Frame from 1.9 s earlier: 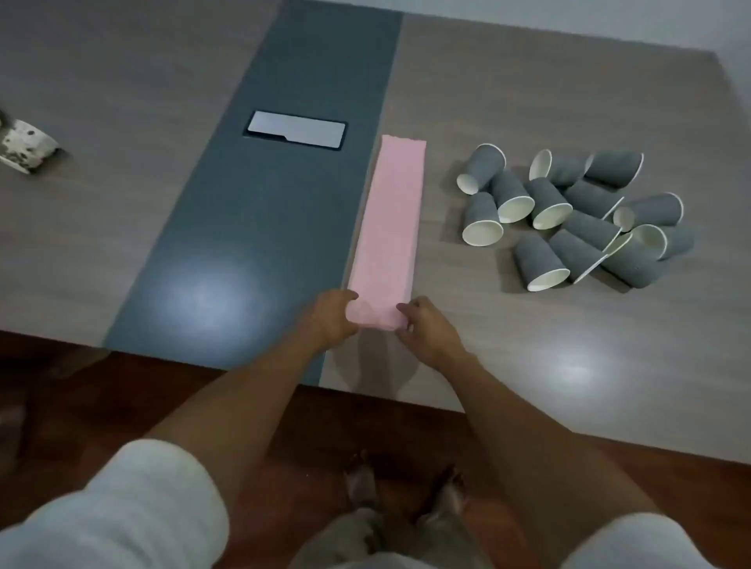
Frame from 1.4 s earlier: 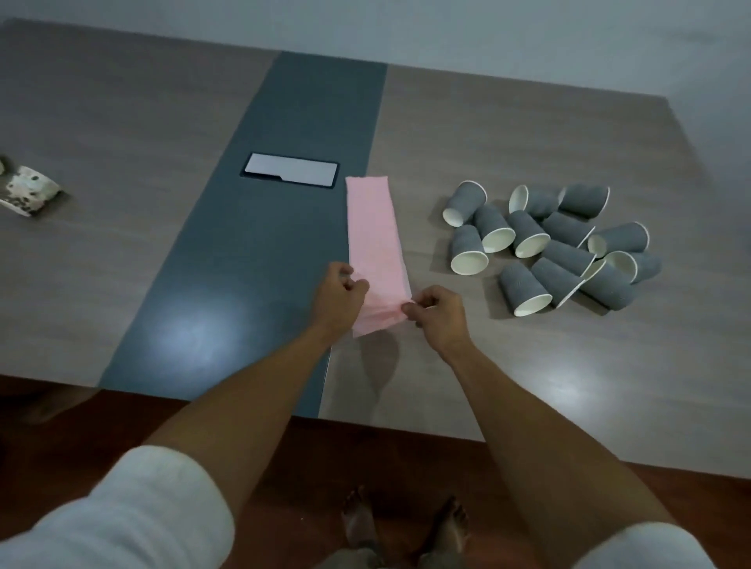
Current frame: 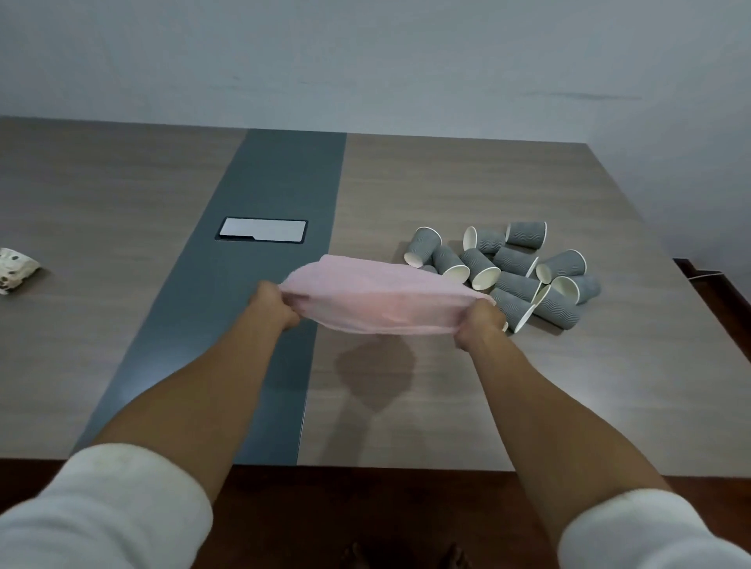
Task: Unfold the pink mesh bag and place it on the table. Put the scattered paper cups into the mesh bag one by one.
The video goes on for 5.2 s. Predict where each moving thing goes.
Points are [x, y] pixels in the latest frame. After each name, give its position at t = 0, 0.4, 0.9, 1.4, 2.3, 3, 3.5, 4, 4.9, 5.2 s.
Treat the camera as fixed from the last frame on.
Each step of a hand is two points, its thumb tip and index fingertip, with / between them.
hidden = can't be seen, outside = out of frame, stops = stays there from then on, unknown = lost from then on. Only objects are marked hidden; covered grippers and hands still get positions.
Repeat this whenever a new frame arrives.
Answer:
pink mesh bag: [381, 296] [374, 313] [362, 333] [381, 322] [390, 329] [358, 308] [363, 293] [361, 309] [391, 305] [389, 301]
gray paper cup: [429, 283] [429, 283] [429, 283] [429, 283] [429, 283] [429, 283] [425, 278] [420, 273] [414, 291] [408, 300]
left hand: [277, 295]/[286, 286] [311, 253]/[317, 272] [335, 270]/[334, 288] [294, 307]/[303, 301] [337, 319]/[337, 310] [301, 310]/[293, 275] [298, 324]/[276, 282] [299, 334]/[277, 288] [331, 301]/[316, 267] [331, 306]/[319, 267]
right hand: [475, 301]/[472, 296] [455, 313]/[446, 291] [401, 334]/[397, 327] [458, 312]/[450, 307] [448, 335]/[434, 332] [411, 342]/[414, 291] [449, 263]/[445, 255] [430, 275]/[424, 269] [428, 275]/[418, 275] [426, 292]/[410, 273]

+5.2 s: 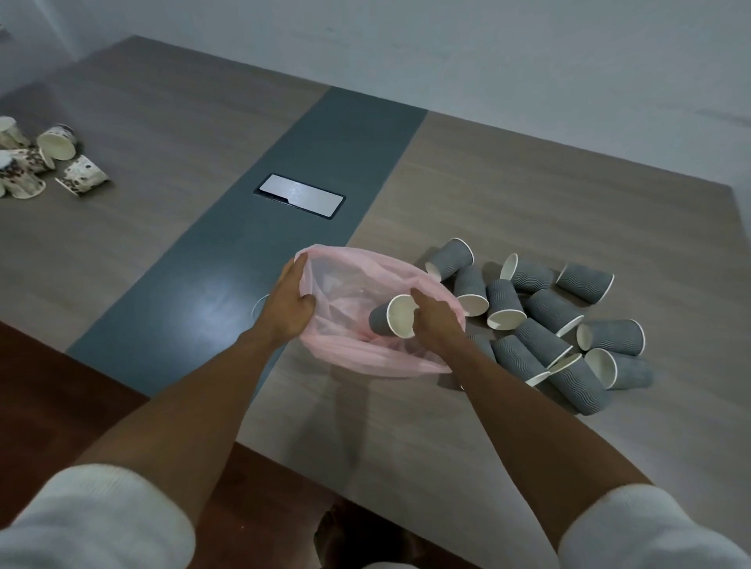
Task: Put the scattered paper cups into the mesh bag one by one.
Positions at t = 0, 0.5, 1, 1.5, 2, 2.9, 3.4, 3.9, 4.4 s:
pink mesh bag: [370, 312] [388, 312] [390, 311] [387, 308] [391, 307] [388, 307] [400, 311] [400, 317] [392, 316]
gray paper cup: [394, 317] [419, 342] stops
gray paper cup: [471, 291] [468, 288] [466, 275] [381, 315] [380, 332] stops
gray paper cup: [449, 259] [449, 259] [449, 259] [449, 259] [454, 270] [359, 291] [372, 296] stops
gray paper cup: [505, 305] [505, 305] [505, 305] [505, 305] [505, 305] [505, 305] [504, 305] [504, 304] [402, 296]
left hand: [304, 298]/[306, 254] [341, 291]/[333, 262] [331, 274]/[331, 251] [328, 257]/[333, 239] [329, 249]/[331, 256] [325, 227]/[331, 230] [345, 232]/[346, 240] [342, 242]/[342, 250] [370, 234]/[361, 238]
right hand: [420, 315]/[414, 287] [472, 291]/[471, 280] [485, 274]/[486, 272] [402, 312]/[403, 323] [469, 254]/[474, 252] [366, 303]/[376, 318] [475, 273]/[473, 260] [512, 322]/[506, 300] [428, 286]/[420, 289]

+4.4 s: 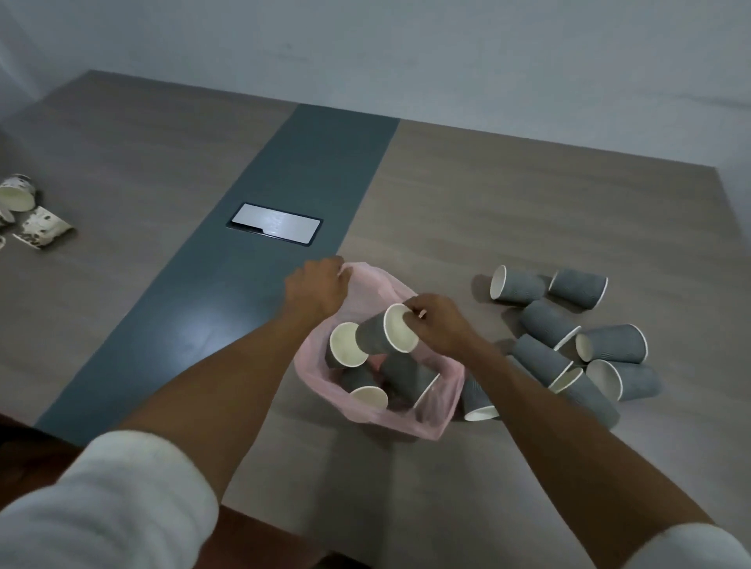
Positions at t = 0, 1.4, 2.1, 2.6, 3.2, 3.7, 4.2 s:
pink mesh bag: [378, 352] [377, 343] [375, 343] [384, 340] [380, 340] [377, 345] [385, 334]
gray paper cup: [479, 399] [479, 422] [371, 310] [381, 298] stops
gray paper cup: [515, 390] [515, 390] [515, 390] [515, 393] [449, 330] [368, 359] [368, 359]
left hand: [346, 267]/[337, 271] [364, 254]/[359, 257] [367, 254]/[363, 256] [381, 243]/[377, 246] [384, 244]/[380, 244] [381, 253]/[378, 252] [377, 244]/[375, 246]
right hand: [414, 316]/[405, 319] [444, 395]/[480, 392] [386, 331]/[404, 283] [503, 364]/[517, 349] [457, 334]/[466, 315] [402, 333]/[421, 312] [471, 358]/[464, 371]

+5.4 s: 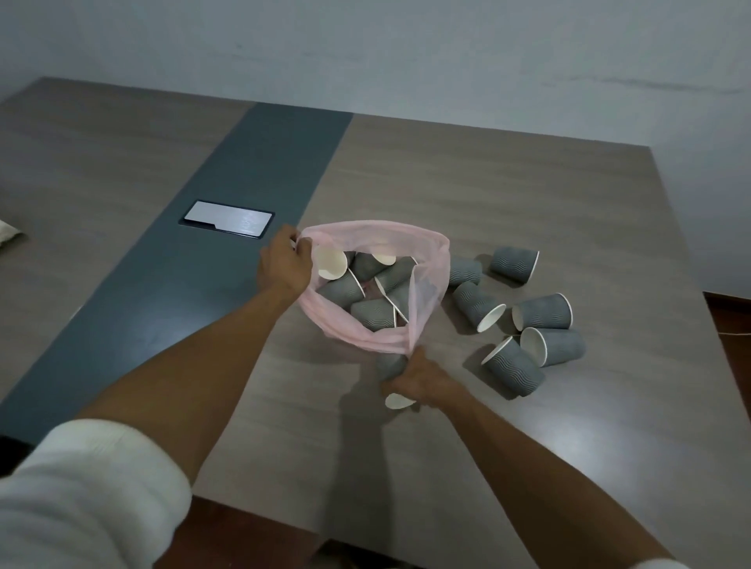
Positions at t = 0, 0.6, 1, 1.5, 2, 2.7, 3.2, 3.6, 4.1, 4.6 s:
gray paper cup: [397, 380] [450, 446] [473, 474] [421, 374] [377, 270] [390, 270] stops
gray paper cup: [478, 306] [478, 306] [478, 306] [478, 306] [478, 306] [474, 298] [442, 241] [372, 250] stops
left hand: [303, 239]/[298, 245] [312, 248]/[310, 253] [324, 248]/[322, 253] [325, 251]/[322, 259] [317, 250]/[314, 257] [349, 246]/[338, 211] [349, 221]/[350, 218] [351, 211]/[349, 211] [346, 217]/[357, 194] [347, 217]/[367, 194]
right hand: [381, 391]/[410, 364] [428, 427]/[437, 377] [458, 480]/[474, 447] [396, 378]/[414, 356] [370, 291]/[398, 251] [467, 308]/[476, 314] [451, 268]/[454, 269] [397, 257]/[400, 247] [474, 288]/[476, 258] [455, 261]/[490, 254]

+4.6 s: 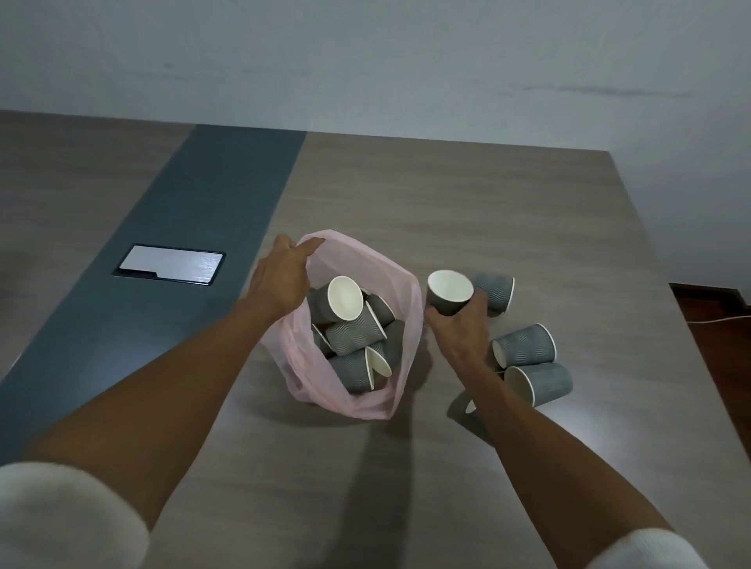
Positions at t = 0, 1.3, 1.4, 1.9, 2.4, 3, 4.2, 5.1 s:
pink mesh bag: [346, 326] [355, 325] [365, 319] [420, 308] [419, 314] [417, 320] [422, 325] [425, 321]
gray paper cup: [494, 292] [494, 292] [494, 292] [499, 293] [505, 293] [518, 270] hidden hidden
gray paper cup: [539, 384] [539, 384] [539, 384] [539, 384] [539, 384] [539, 384] [528, 386] [401, 289]
left hand: [301, 267]/[321, 238] [282, 275]/[297, 245] [286, 269]/[301, 234] [345, 263]/[363, 224] [345, 269]/[352, 238] [350, 273]/[354, 243] [369, 292]/[368, 253] [371, 307]/[362, 259]
right hand: [427, 305]/[464, 293] [453, 308]/[445, 323] [465, 293]/[456, 310] [516, 288]/[506, 299] [514, 299]/[508, 309] [528, 288]/[524, 296] [522, 375]/[539, 367] [438, 310]/[427, 296]

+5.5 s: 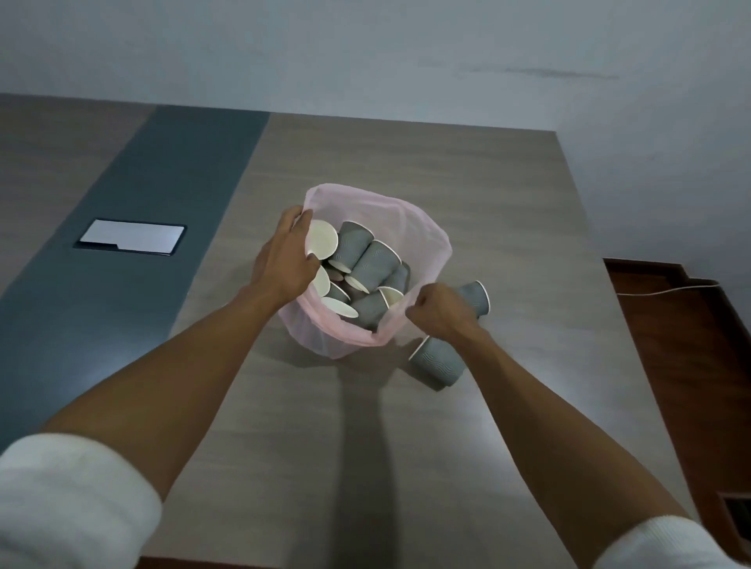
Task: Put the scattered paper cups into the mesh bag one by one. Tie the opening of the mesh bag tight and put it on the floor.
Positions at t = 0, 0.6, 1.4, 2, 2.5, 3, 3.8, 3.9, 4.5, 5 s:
pink mesh bag: [363, 270] [361, 275] [364, 269] [379, 267] [391, 273] [386, 270] [374, 272] [375, 267] [433, 266] [391, 263]
gray paper cup: [438, 359] [396, 320] [375, 282] [375, 282] [375, 282] [375, 282] [375, 282] [375, 282] hidden hidden
gray paper cup: [471, 299] [471, 299] [471, 299] [471, 299] [500, 301] [412, 223] [359, 258] [359, 258] hidden hidden
left hand: [312, 259]/[308, 214] [311, 267]/[305, 220] [315, 258]/[306, 214] [328, 264]/[315, 220] [341, 273]/[326, 230] [339, 264]/[321, 218] [278, 226]/[270, 203] [266, 212]/[255, 190] [285, 195]/[300, 193] [252, 188]/[256, 185]
right hand: [413, 312]/[418, 312] [407, 311]/[413, 311] [426, 276]/[441, 289] [454, 261]/[449, 268] [498, 292]/[492, 300] [409, 245]/[420, 259] [460, 247]/[468, 235] [481, 229]/[490, 215] [613, 208]/[593, 206] [562, 207]/[563, 223]

